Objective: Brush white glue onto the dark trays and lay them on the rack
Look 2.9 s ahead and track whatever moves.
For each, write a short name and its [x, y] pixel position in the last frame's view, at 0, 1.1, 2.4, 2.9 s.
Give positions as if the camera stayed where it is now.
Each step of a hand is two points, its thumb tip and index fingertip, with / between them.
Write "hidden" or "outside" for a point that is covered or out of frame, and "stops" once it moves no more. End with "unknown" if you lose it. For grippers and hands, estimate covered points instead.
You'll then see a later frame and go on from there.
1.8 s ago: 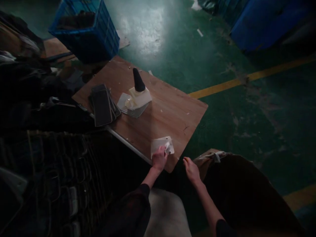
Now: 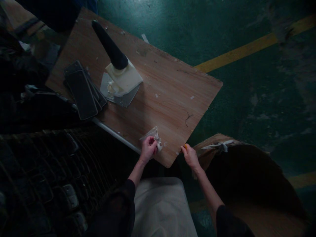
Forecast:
white paper pieces: [152, 139] [133, 138] [130, 138] [117, 132]
left hand: [159, 140]/[158, 141] [126, 142]/[125, 141] [125, 138]/[126, 138] [109, 133]/[109, 133]

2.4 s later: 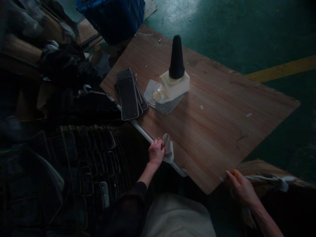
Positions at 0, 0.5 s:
white paper pieces: [167, 149] [155, 139]
left hand: [163, 148]/[164, 148] [147, 139]/[147, 139]

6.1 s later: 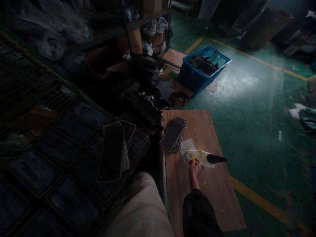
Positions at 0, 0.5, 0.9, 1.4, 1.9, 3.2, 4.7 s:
orange-handled glue brush: [195, 161] [194, 166] [143, 144] [107, 135] [97, 185] [107, 148] [117, 158]
dark rectangular tray: [111, 153] [111, 153] [111, 153] [113, 153] [113, 152] [118, 151] [123, 149]
right hand: [195, 159]/[195, 158] [196, 165]/[197, 167] [147, 151]/[150, 141] [110, 141]/[108, 136] [103, 189]/[99, 189] [109, 154]/[109, 152] [120, 160]/[118, 159]

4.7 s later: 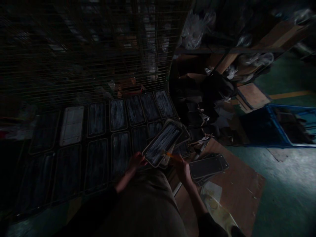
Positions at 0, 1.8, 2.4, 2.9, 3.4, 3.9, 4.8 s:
orange-handled glue brush: [173, 156] hidden hidden [177, 130] [175, 137] [176, 136] [167, 138]
dark rectangular tray: [162, 143] [109, 134] [42, 129] stops
light gray rectangular tray: [167, 157] [167, 157] [167, 157] [167, 157] [167, 157] [166, 143] [166, 142]
left hand: [147, 155]/[142, 157] [41, 147]/[52, 140] unknown

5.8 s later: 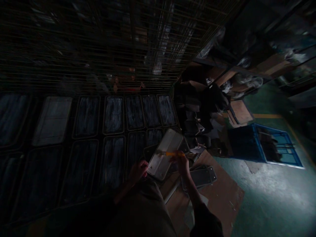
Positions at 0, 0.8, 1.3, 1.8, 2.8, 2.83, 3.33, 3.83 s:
orange-handled glue brush: [170, 154] [179, 159] [164, 182] [166, 177] [185, 139] [184, 139] [175, 171] [170, 171]
right hand: [177, 154]/[173, 152] [181, 164]/[176, 159] [170, 192]/[164, 186] [171, 180]/[168, 176] [187, 142]/[184, 140] [187, 143]/[184, 140] [181, 175]/[176, 170] [175, 181]/[170, 176]

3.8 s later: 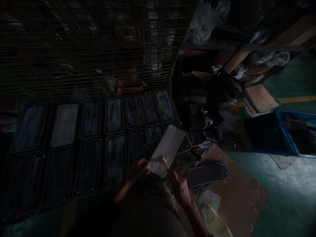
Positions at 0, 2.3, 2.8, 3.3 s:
orange-handled glue brush: [167, 167] hidden [181, 203] outside
light gray rectangular tray: [166, 151] [40, 121] [37, 125] hidden
left hand: [151, 165]/[148, 164] [33, 137]/[35, 134] unknown

